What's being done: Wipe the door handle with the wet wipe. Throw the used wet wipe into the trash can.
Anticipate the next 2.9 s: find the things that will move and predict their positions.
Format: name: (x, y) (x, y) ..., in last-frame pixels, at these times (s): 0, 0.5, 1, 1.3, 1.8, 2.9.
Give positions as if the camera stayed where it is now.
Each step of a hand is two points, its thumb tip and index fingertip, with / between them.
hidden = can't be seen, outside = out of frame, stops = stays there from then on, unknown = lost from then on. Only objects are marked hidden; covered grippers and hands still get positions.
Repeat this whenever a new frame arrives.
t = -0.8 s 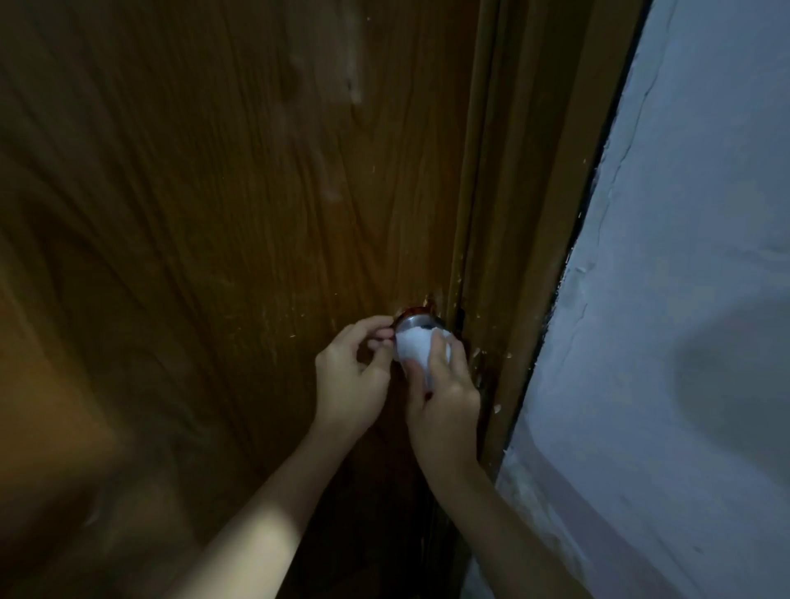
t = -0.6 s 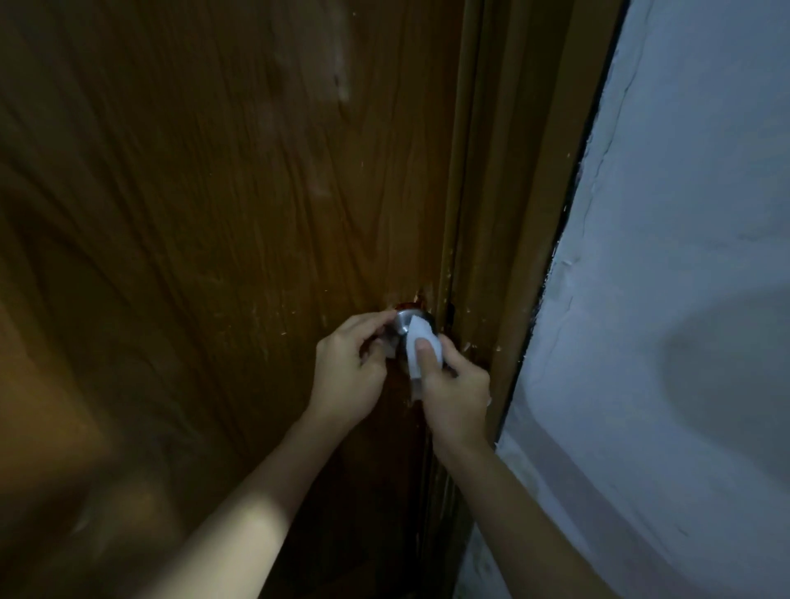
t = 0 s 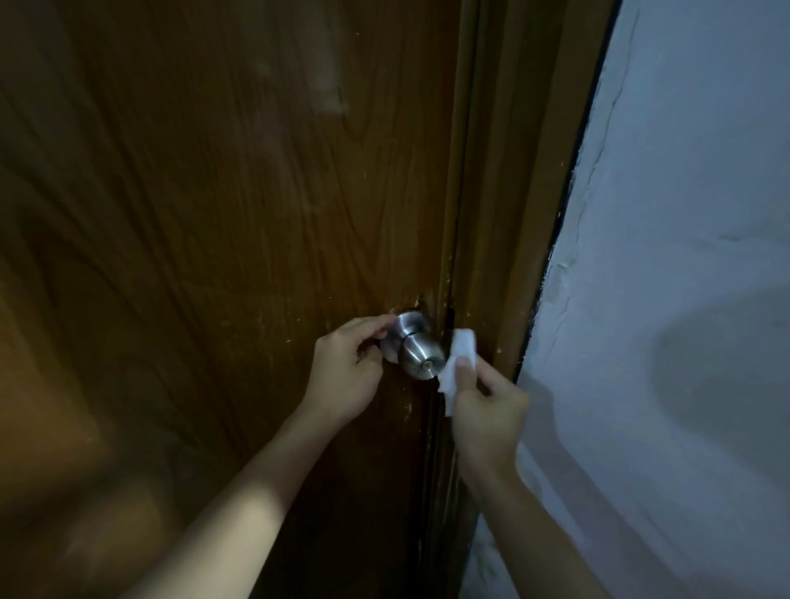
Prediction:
white wet wipe: (458, 363) (414, 370) (426, 367) (424, 383) (637, 507) outside
left hand: (370, 344)/(394, 311) (373, 352)/(399, 315) (361, 368)/(380, 332) (392, 377)/(409, 347) (616, 489)/(626, 459) outside
right hand: (461, 355)/(456, 339) (420, 407)/(405, 384) (420, 425)/(424, 359) (433, 417)/(416, 367) (656, 510)/(630, 490) outside

